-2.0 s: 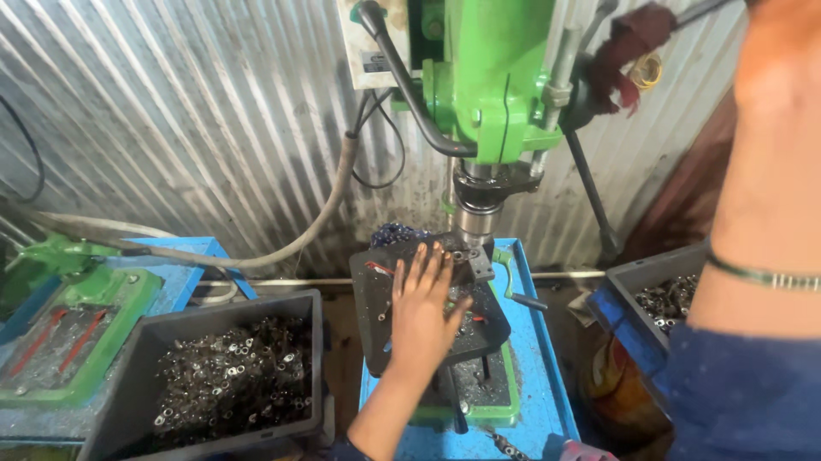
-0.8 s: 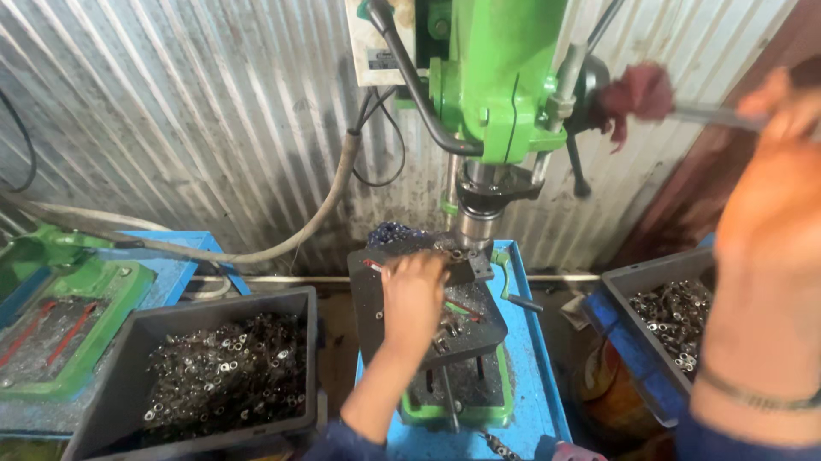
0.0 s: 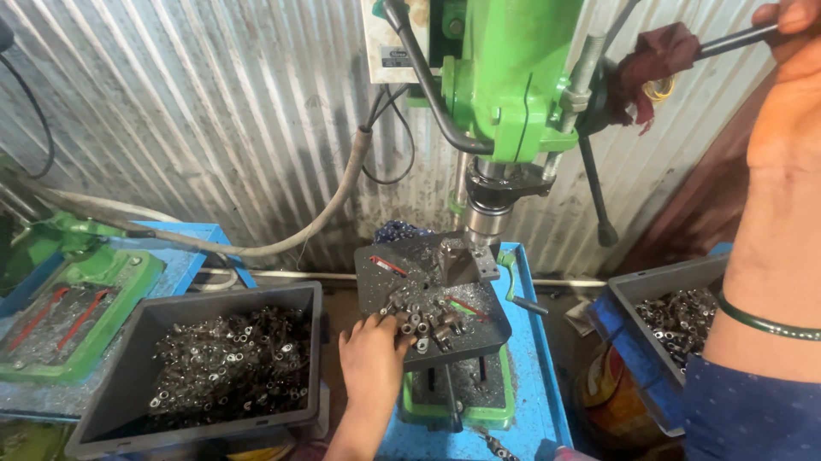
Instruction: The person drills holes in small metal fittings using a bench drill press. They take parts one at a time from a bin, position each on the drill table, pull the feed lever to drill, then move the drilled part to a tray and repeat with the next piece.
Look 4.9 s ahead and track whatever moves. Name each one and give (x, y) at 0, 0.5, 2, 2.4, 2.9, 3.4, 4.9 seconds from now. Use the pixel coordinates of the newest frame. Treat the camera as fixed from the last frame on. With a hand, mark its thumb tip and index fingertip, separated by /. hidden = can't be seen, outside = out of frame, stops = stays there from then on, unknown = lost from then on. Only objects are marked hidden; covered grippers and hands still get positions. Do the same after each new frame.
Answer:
drill press feed lever with red rag: (695, 53) (693, 52) (678, 123) (693, 51) (691, 53) (636, 193) (694, 66)
small metal fitting: (408, 329) (455, 265) (459, 254) (448, 252) (462, 258) (461, 254) hidden
left hand: (412, 341)/(401, 320) (446, 277)/(443, 257) (437, 248)/(430, 254) (435, 253)/(439, 262) (457, 275)/(452, 255) (478, 308)/(447, 247) (451, 322)/(452, 306)
right hand: (804, 40)/(760, 68) (812, 34)/(766, 63) outside/(775, 170) outside/(793, 56) (820, 26)/(774, 73) (745, 293)/(699, 307) (802, 65)/(767, 97)

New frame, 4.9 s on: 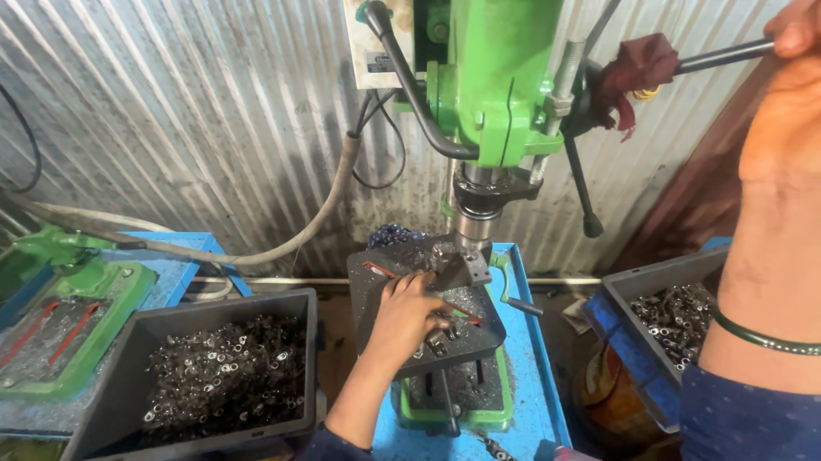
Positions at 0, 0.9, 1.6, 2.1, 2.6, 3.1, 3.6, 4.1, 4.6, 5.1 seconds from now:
drill press feed lever with red rag: (677, 65) (672, 68) (619, 191) (619, 196) (672, 75) (671, 72) (669, 75) (626, 198) (635, 178) (670, 84)
small metal fitting: (430, 278) (452, 260) (455, 257) (455, 257) (454, 260) (452, 259) (458, 257) (455, 259) (455, 259) hidden
left hand: (445, 326)/(447, 309) (448, 271)/(437, 255) (469, 323)/(438, 258) (457, 317)/(429, 256) (440, 254)/(440, 266) (438, 270)/(435, 259) (450, 287)/(441, 253) (457, 316)/(438, 257) (445, 303)/(437, 259) (329, 277)/(308, 253)
right hand: (782, 62)/(749, 94) (787, 65)/(759, 87) (705, 299)/(681, 298) (701, 298)/(676, 297) outside/(805, 70) outside/(806, 71) outside/(802, 87) (708, 304)/(679, 307) (771, 284)/(720, 271) outside/(793, 120)

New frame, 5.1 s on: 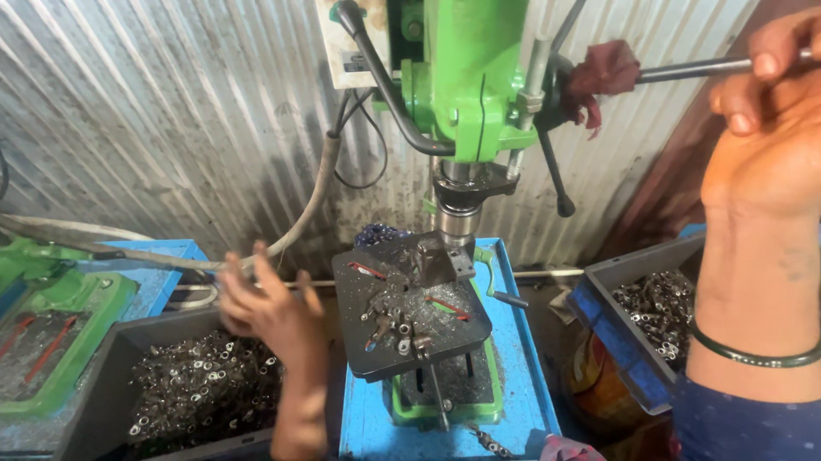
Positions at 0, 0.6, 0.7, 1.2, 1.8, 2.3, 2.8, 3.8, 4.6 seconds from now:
drill press feed lever with red rag: (639, 76) (637, 84) (637, 83) (634, 87) (634, 101) (592, 191) (612, 157) (625, 38) (589, 181)
small metal fitting: (403, 329) (400, 316) (406, 290) (433, 258) (442, 257) stops
left hand: (314, 279)/(291, 255) (405, 316)/(401, 309) (403, 300)/(402, 288) (427, 271)/(419, 255) (445, 286)/(424, 251) (449, 307)/(419, 255) (393, 264)/(391, 254) (428, 266)/(420, 258) (437, 300)/(422, 250)
right hand: (807, 84)/(754, 108) (796, 90)/(748, 115) (798, 93)/(750, 117) (803, 91)/(753, 119) (811, 142)/(752, 163) (661, 299)/(646, 296) (771, 253)/(708, 249) outside (646, 279)/(657, 270)

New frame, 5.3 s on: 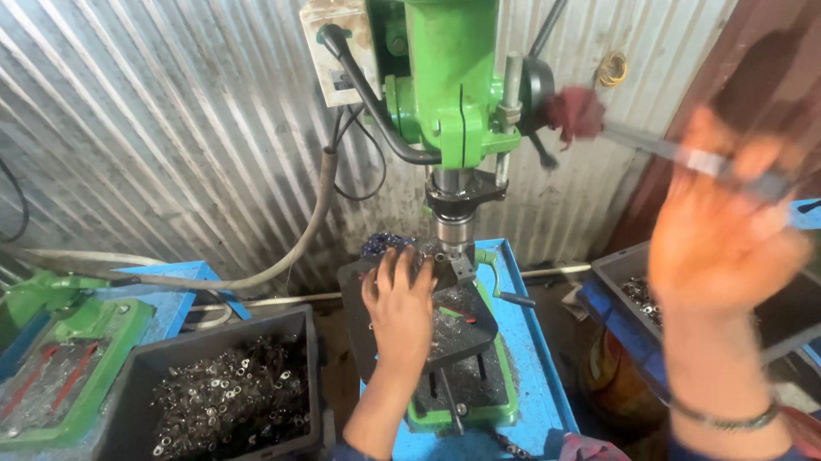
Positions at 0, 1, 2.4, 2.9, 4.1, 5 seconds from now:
drill press feed lever with red rag: (603, 128) (620, 67) (590, 180) (589, 174) (612, 37) (584, 182)
small metal fitting: hidden (411, 307) (435, 256) stops
left hand: (431, 282)/(427, 259) (408, 316)/(399, 306) (443, 268)/(412, 248) (404, 259)/(380, 246) (442, 270)/(432, 261) (453, 306)/(425, 258)
right hand: (678, 208)/(734, 187) (689, 91)/(722, 66) (637, 273)/(654, 268) (645, 267)/(665, 254) outside (600, 266)/(642, 263)

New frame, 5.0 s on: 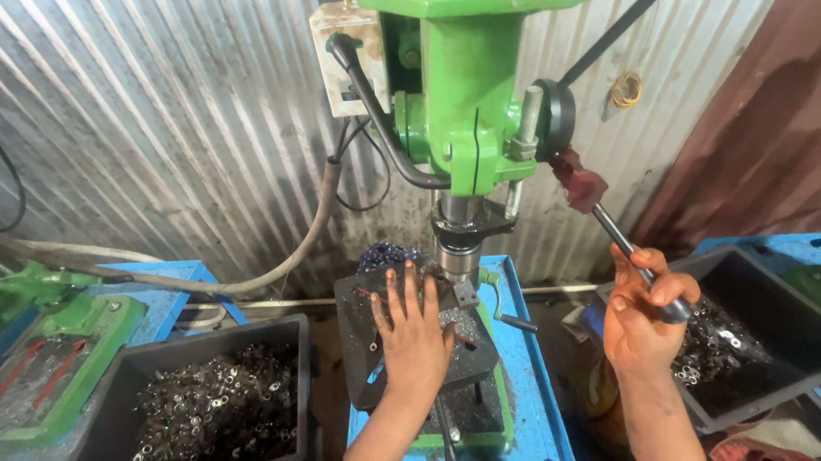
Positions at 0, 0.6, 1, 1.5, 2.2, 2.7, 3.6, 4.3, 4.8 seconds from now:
drill press feed lever with red rag: (598, 209) (637, 89) (642, 89) (640, 91) (637, 102) (597, 206) (635, 53) stops
small metal fitting: hidden (381, 335) (387, 333) (441, 279) (443, 280) (440, 278) (442, 275) stops
left hand: (453, 327)/(426, 276) (348, 285)/(354, 273) (390, 330)/(367, 320) (437, 296)/(433, 273) (436, 292)/(430, 276) (436, 290)/(409, 250) (429, 273)/(434, 288) (430, 285)/(423, 274) (435, 291)/(428, 278)
right hand: (610, 298)/(655, 299) outside/(797, 60) (810, 74)/(778, 73) (817, 80)/(779, 84) (816, 117)/(767, 122) (682, 313)/(655, 305) outside/(791, 30) outside/(787, 29) outside/(770, 36)

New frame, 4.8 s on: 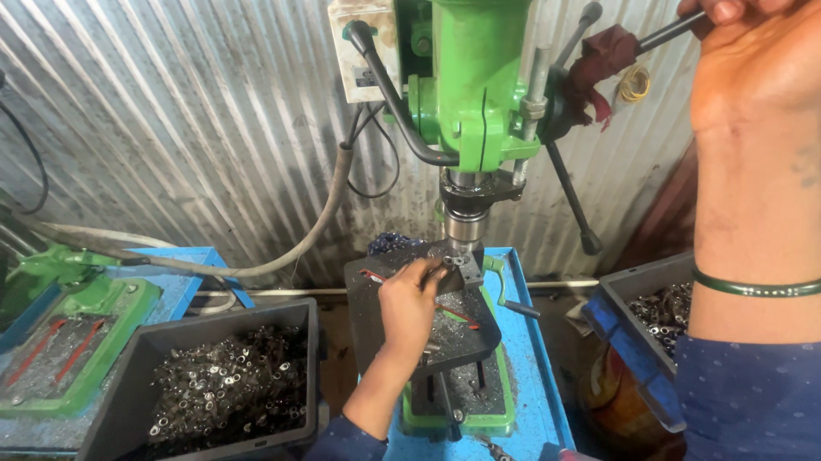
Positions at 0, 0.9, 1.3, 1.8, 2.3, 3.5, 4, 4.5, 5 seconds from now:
drill press feed lever with red rag: (636, 46) (599, 195) (600, 189) (642, 45) (641, 49) (638, 55) (599, 188) (599, 186) (637, 38)
small metal fitting: hidden hidden hidden (428, 345) (421, 339) (449, 263) stops
left hand: (441, 275)/(435, 262) (455, 314)/(433, 260) (452, 313)/(434, 257) (419, 272)/(422, 258) (431, 357)/(419, 330) (448, 279)/(439, 258) (458, 312)/(432, 256) (431, 295)/(403, 258) (430, 249)/(427, 258)
right hand: outside/(767, 28) (635, 287)/(649, 286) (618, 274)/(653, 272) outside/(798, 18) outside/(793, 37) outside/(787, 47) (670, 276)/(650, 278) (677, 274)/(658, 271) outside/(787, 4)

